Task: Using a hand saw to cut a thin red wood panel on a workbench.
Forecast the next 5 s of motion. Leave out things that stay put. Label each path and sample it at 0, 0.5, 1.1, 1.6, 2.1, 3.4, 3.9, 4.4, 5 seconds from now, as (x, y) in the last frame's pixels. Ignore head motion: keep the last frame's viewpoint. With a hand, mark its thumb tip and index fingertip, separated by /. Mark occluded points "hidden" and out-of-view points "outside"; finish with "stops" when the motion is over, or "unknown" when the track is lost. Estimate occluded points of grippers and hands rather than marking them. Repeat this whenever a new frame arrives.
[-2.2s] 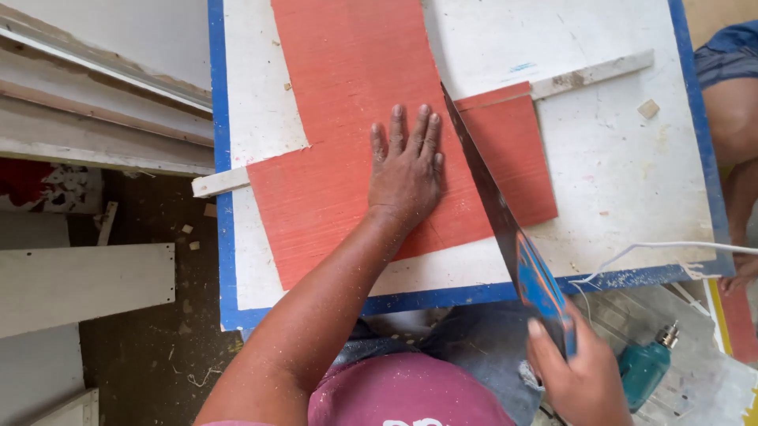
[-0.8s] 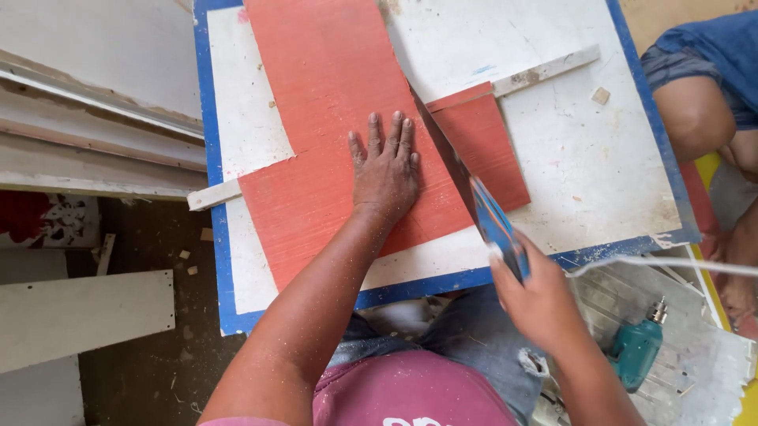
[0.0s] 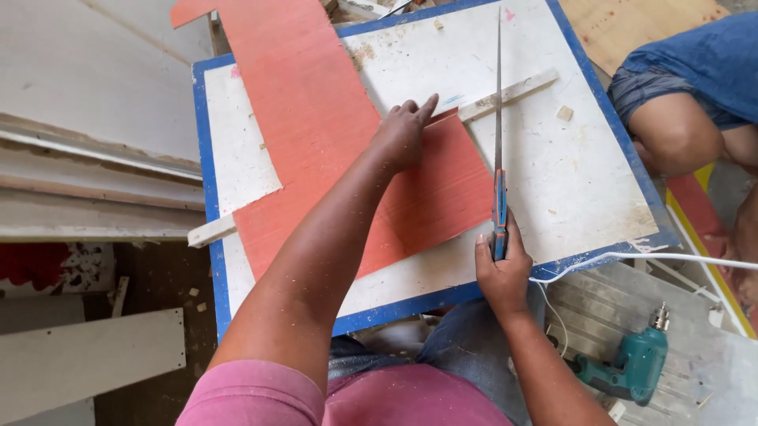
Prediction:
T-shaped red wood panel: (306, 95) (306, 95) (306, 95) (298, 96) (296, 97) (222, 34) (182, 35) (179, 45) (199, 102)
hand saw with blue handle: (499, 160) (502, 157) (502, 158) (501, 152) (501, 157) (527, 158) (522, 160) stops
thin red wood sliver: (439, 116) (318, 99) hidden hidden hidden hidden hidden hidden hidden
left hand: (410, 152)/(432, 101) (338, 113)/(334, 111) (288, 39)/outside (285, 225)/(254, 198) (305, 204)/(290, 194) (311, 104)/(312, 93) (285, 80)/(287, 64) (276, 85)/(279, 71) (302, 119)/(307, 113)
right hand: (486, 237)/(504, 206) (485, 237)/(507, 208) (485, 238)/(507, 207) (483, 237)/(507, 208) (488, 233)/(499, 209) (503, 228)/(509, 214) stops

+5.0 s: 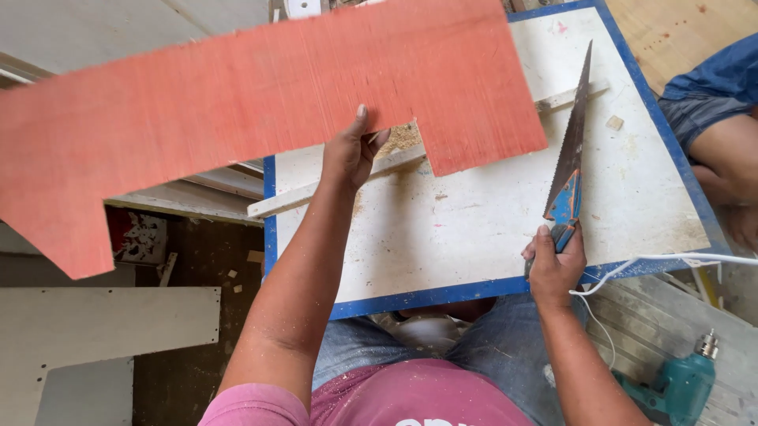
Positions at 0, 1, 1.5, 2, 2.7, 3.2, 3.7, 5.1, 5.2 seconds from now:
T-shaped red wood panel: (272, 92) (302, 128) (302, 130) (302, 132) (304, 104) (304, 128) stops
left hand: (362, 112)/(366, 108) (373, 131)/(380, 147) (373, 131)/(378, 151) (361, 128)/(376, 149) (358, 95)/(362, 104) (367, 131)/(369, 141) (369, 138)/(374, 147) (367, 141)/(381, 148) (368, 147)/(381, 155)

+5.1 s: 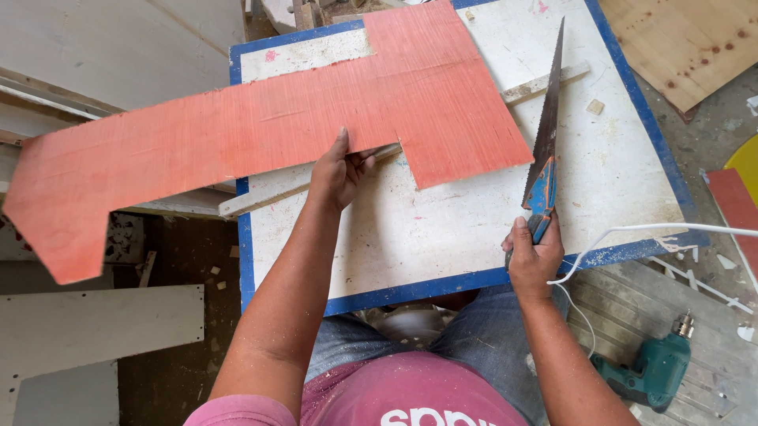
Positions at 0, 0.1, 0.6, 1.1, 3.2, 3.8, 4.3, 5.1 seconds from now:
T-shaped red wood panel: (278, 123) (277, 121) (272, 114) (269, 119) (28, 154) (226, 189) (226, 204) (249, 203)
hand saw with blue handle: (545, 146) (548, 147) (560, 149) (561, 149) (596, 166) stops
long white wooden stick: (388, 150) (388, 150) (388, 150) (388, 150) (458, 139) (562, 111) (484, 144) (470, 141)
left hand: (343, 133)/(358, 140) (343, 140)/(358, 148) (330, 156)/(355, 148) (331, 159)/(357, 152) outside (308, 199)/(311, 200) (310, 209)/(313, 220) (391, 239)/(381, 222)
right hand: (522, 219)/(530, 203) (523, 219)/(529, 204) (527, 220)/(541, 200) (526, 219)/(543, 197) (474, 138)/(471, 126) (586, 203)/(608, 167) (496, 178)/(502, 146) (432, 256)/(443, 229)

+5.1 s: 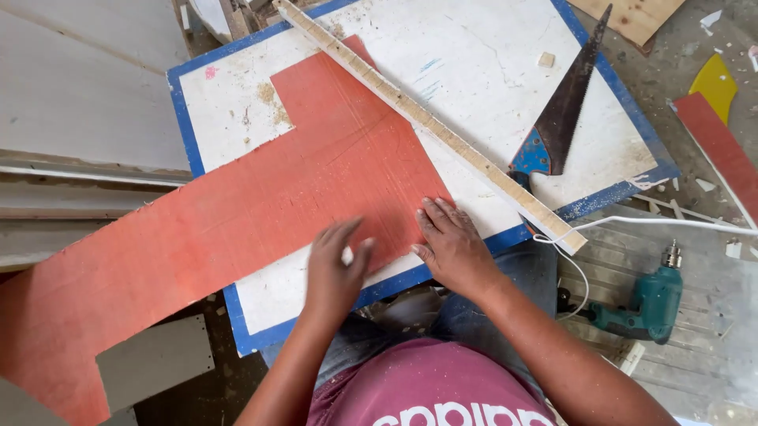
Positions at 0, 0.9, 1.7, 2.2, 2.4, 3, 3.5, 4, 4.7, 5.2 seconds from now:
long white wooden stick: (426, 121) (420, 132) (377, 161) (399, 152) (399, 150) (408, 130) (411, 131) (416, 120) (411, 142) (414, 136)
left hand: (366, 236)/(354, 221) (404, 208)/(405, 203) (374, 196)/(362, 171) (409, 211)/(400, 186) (408, 211)/(399, 187) (409, 210)/(401, 189) (409, 209)/(402, 190) (409, 208)/(402, 189) (403, 207)/(402, 191) (407, 196)/(402, 187)
right hand: (413, 244)/(419, 215) (537, 261)/(530, 235) (448, 305)/(428, 296) (466, 298)/(473, 260) (474, 293)/(470, 262) (501, 274)/(444, 264) (491, 265)/(425, 253) (502, 238)/(420, 224) (468, 277)/(473, 241) (469, 272)/(480, 235)

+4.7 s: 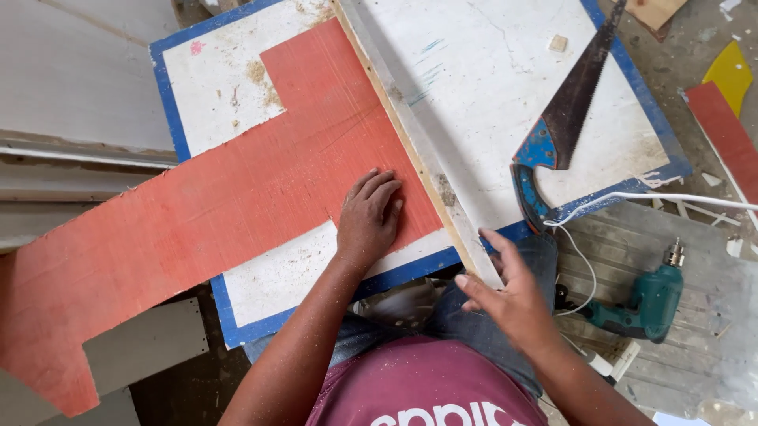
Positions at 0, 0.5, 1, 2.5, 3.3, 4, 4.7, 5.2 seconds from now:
long white wooden stick: (409, 130) (413, 123) (409, 129) (405, 125) (401, 130) (395, 132) (394, 142) (399, 150)
left hand: (399, 199)/(398, 182) (403, 187)/(399, 176) (432, 205)/(412, 154) (444, 212)/(413, 158) (145, 271)/(134, 302) (135, 288)/(131, 306) (282, 205)/(250, 190) (432, 175)/(398, 135)
right hand: (464, 276)/(471, 238) (465, 269)/(479, 230) (461, 268)/(470, 227) (444, 258)/(462, 210) (445, 255)/(451, 211) (451, 266)/(456, 222) (449, 290)/(457, 245) (452, 300)/(467, 246)

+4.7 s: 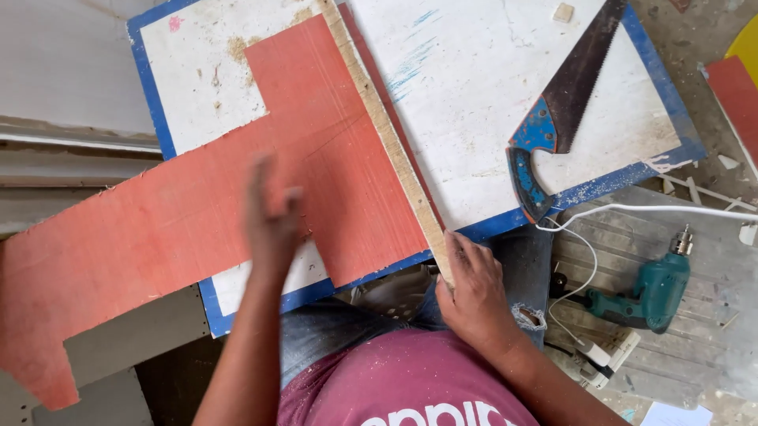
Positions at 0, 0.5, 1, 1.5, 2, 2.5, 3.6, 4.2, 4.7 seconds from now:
left hand: (264, 191)/(230, 176) (422, 159)/(386, 117) (420, 157)/(376, 115) (419, 157)/(371, 116) (419, 155)/(374, 115) (365, 151)/(381, 118) (393, 156)/(382, 117) (393, 155)/(381, 119) unknown

